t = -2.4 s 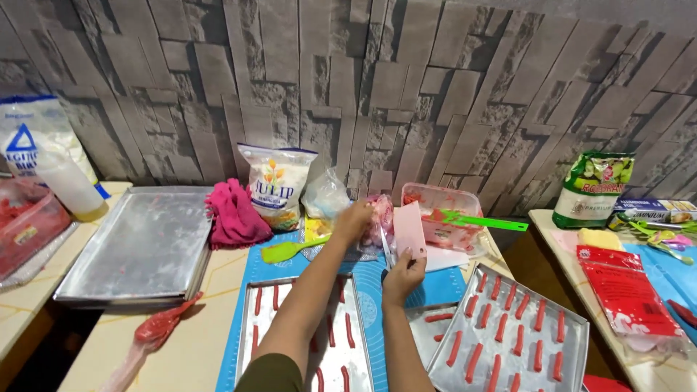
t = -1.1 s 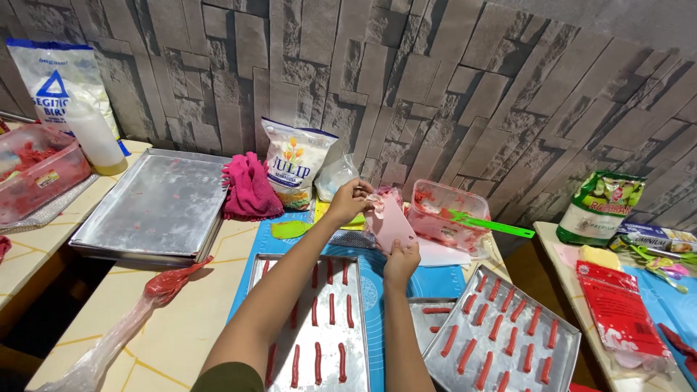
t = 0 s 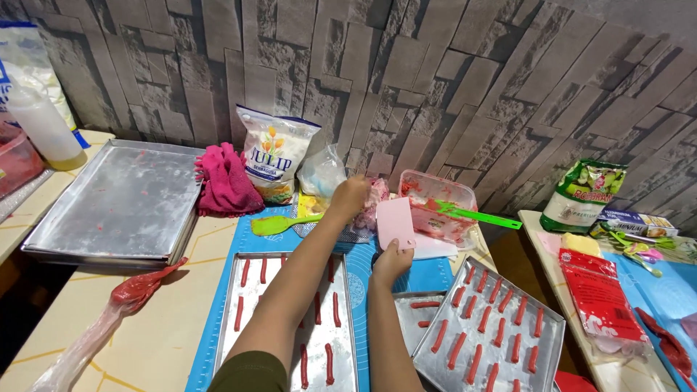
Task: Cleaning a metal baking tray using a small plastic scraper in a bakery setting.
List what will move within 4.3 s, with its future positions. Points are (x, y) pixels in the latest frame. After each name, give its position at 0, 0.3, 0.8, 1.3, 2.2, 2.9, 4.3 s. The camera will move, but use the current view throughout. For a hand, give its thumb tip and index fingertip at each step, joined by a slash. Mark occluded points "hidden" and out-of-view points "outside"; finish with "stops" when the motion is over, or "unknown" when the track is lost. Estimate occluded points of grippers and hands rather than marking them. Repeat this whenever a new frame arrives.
pink plastic scraper: (395, 222) (402, 224) (387, 221) (382, 219) (364, 208) stops
metal tray with red dough strips: (289, 324) (289, 324) (289, 324) (289, 324) (289, 324) (289, 330) (500, 336)
left hand: (367, 192)/(369, 191) (353, 193)/(357, 191) (276, 218)/(272, 196) (232, 242)/(222, 215) (227, 236)/(229, 237) (241, 256)/(247, 248) (247, 253)/(249, 250)
right hand: (395, 240)/(406, 239) (398, 237)/(411, 237) (385, 235)/(407, 224) (383, 235)/(405, 221) (382, 243)/(390, 218) (373, 351)/(368, 346) outside

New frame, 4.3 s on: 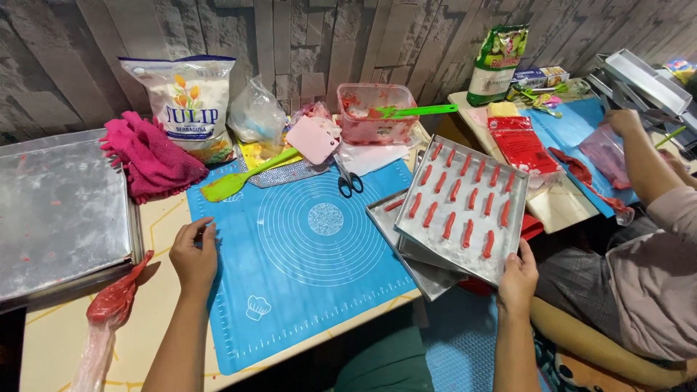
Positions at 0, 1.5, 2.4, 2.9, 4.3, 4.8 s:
pink plastic scraper: (313, 138) (313, 138) (313, 138) (313, 138) (311, 134) (313, 188)
empty flat metal baking tray: (54, 215) (54, 215) (48, 211) (20, 191) (289, 262) (293, 260)
left hand: (211, 224)/(212, 220) (87, 232)/(85, 226) outside outside (234, 334)/(223, 315) (203, 211)/(200, 197)
right hand: (510, 254)/(520, 239) (344, 213)/(336, 205) (299, 216)/(288, 225) (303, 212)/(289, 222) (309, 158)/(331, 123) (320, 195)/(318, 198)

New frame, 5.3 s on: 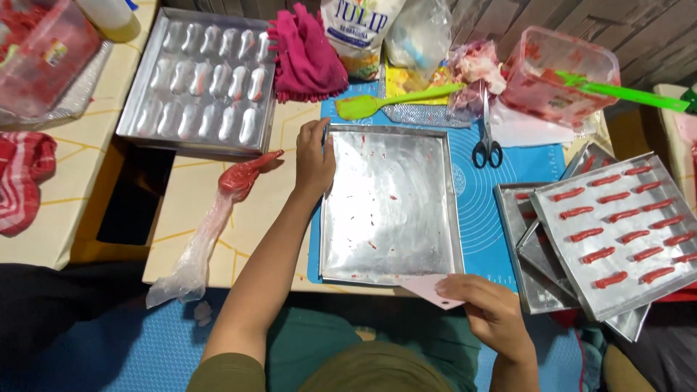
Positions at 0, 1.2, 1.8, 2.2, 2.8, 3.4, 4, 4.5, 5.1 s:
pink plastic scraper: (431, 290) (391, 279) (402, 273) (409, 254) (413, 258) (363, 264) (360, 249) (379, 260) (389, 255)
right hand: (475, 297)/(443, 294) (426, 289)/(399, 286) (439, 286)/(407, 284) (450, 278)/(416, 263) (452, 281)/(423, 267) (400, 267)/(379, 271) (388, 261)/(374, 258) (415, 271)/(390, 272) (416, 268)/(397, 265)

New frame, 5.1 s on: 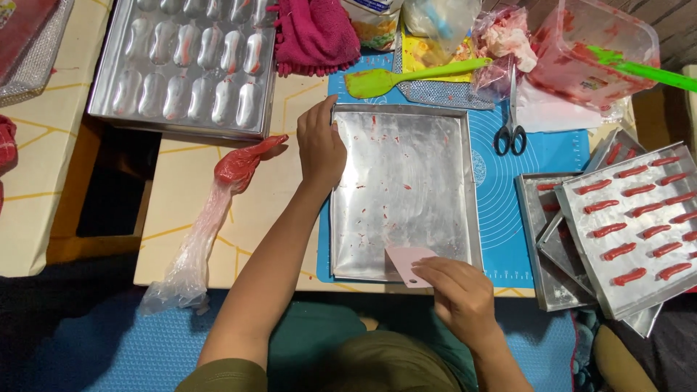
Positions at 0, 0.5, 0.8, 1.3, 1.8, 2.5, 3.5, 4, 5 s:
pink plastic scraper: (412, 265) (412, 257) (414, 241) (393, 270) (380, 258) (374, 274) (389, 225) (411, 213) (475, 276)
right hand: (437, 272)/(416, 270) (443, 269)/(415, 264) (442, 256)/(416, 248) (419, 282)/(395, 276) (403, 269)/(382, 265) (403, 283)/(375, 280) (410, 230)/(386, 231) (441, 223)/(416, 218) (492, 277)/(481, 279)

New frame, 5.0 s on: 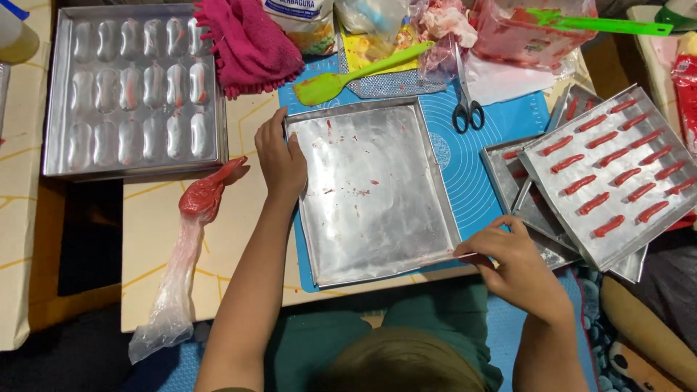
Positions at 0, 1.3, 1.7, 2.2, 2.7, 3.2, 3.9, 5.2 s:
pink plastic scraper: (452, 256) (423, 242) (444, 251) (452, 254) (444, 264) (411, 226) (400, 209) (362, 218)
right hand: (468, 254)/(457, 258) (449, 239)/(432, 245) (466, 246)/(453, 249) (473, 244)/(461, 252) (480, 261)/(449, 269) (436, 223)/(413, 235) (433, 206)/(402, 214) (381, 223)/(357, 224)

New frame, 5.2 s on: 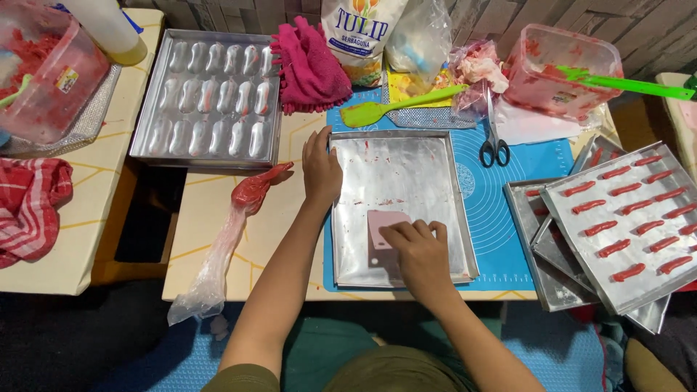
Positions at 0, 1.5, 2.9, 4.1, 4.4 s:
pink plastic scraper: (388, 229) (365, 250) (360, 263) stops
right hand: (404, 236)/(382, 234) (371, 254)/(361, 257) (380, 269)/(354, 264) (374, 273)/(345, 267) (371, 271)/(350, 269)

